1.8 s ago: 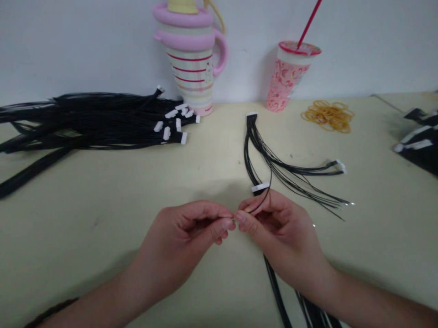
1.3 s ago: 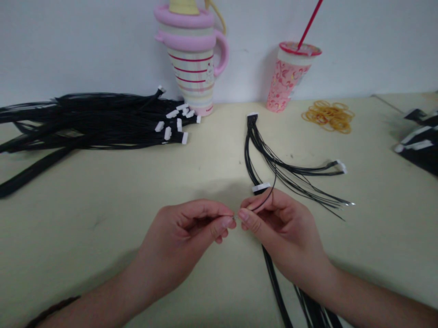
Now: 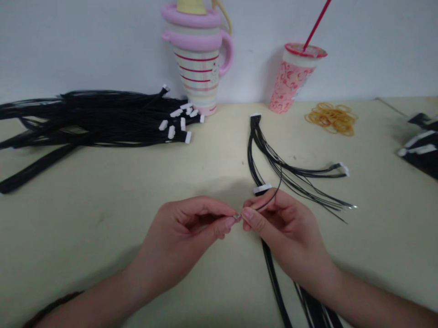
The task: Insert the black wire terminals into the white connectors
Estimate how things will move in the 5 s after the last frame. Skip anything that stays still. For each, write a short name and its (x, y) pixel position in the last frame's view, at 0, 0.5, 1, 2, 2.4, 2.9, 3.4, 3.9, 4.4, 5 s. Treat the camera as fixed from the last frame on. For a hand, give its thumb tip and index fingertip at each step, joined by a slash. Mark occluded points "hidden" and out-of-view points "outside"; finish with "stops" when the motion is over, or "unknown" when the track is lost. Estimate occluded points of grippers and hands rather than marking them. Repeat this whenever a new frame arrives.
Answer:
left hand: (234, 224)/(237, 220) (235, 225)/(238, 222) (235, 227)/(238, 223) (235, 225)/(239, 225) (236, 224)/(238, 226) (236, 223)/(236, 233) (235, 223)/(237, 232) (234, 223)/(233, 238) stops

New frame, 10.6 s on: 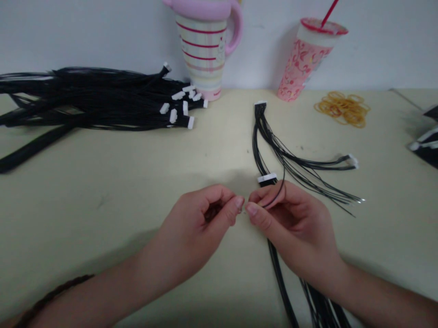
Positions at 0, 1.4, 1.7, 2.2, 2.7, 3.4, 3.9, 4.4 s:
left hand: (242, 203)/(235, 224) (240, 204)/(244, 221) (244, 212)/(247, 215) (244, 209)/(248, 213) (243, 210)/(248, 217) (243, 209)/(246, 223) (242, 212)/(244, 231) (244, 209)/(247, 225)
right hand: (249, 209)/(258, 212) (250, 204)/(258, 207) (251, 204)/(261, 206) (252, 201)/(260, 203) (250, 205)/(258, 206) (250, 208)/(260, 209) (245, 209)/(254, 206) (248, 205)/(256, 203)

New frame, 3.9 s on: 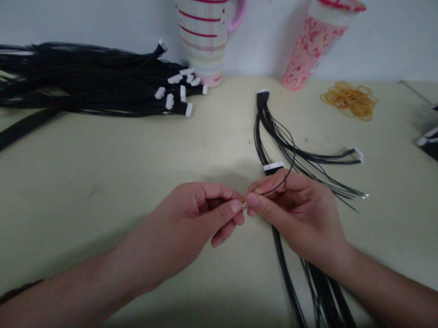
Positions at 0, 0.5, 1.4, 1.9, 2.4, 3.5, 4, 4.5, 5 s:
small metal pin tool: (244, 206) (243, 202) (243, 204) (242, 197) (243, 197) (243, 198) (243, 199) (245, 206) (246, 203)
left hand: (243, 204)/(244, 224) (244, 201)/(247, 218) (244, 205)/(247, 214) (242, 199)/(244, 211) (242, 200)/(246, 212) (245, 199)/(245, 216) (246, 200)/(245, 217) (243, 207)/(242, 227) (245, 205)/(244, 222)
right hand: (246, 201)/(256, 198) (250, 197)/(258, 195) (248, 198)/(255, 197) (251, 191)/(257, 190) (250, 196)/(256, 195) (251, 198)/(258, 195) (251, 199)/(258, 195) (247, 202)/(260, 199) (251, 197)/(267, 198)

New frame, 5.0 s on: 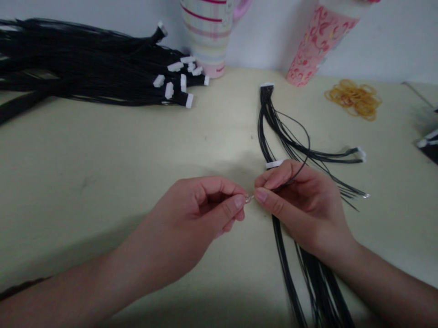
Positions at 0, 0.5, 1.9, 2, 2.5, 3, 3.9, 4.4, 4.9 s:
short black wire harness with white connectors: (295, 149) (295, 149) (316, 148) stops
small metal pin tool: (247, 200) (247, 199) (221, 162) (212, 158) (221, 176) (230, 192) (245, 199) (243, 203) (244, 215)
left hand: (247, 201)/(245, 219) (246, 201)/(245, 219) (222, 171)/(219, 171) (207, 169)/(207, 167) (191, 172)/(195, 183) (221, 191)/(223, 194) (241, 205)/(247, 205) (236, 207)/(241, 210) (233, 222)/(245, 227)
right hand: (254, 193)/(271, 194) (253, 196)/(266, 195) (272, 184)/(268, 162) (271, 184)/(267, 164) (269, 184)/(263, 172) (263, 201)/(256, 190) (257, 207)/(253, 211) (252, 212)/(250, 215) (250, 217)/(251, 223)

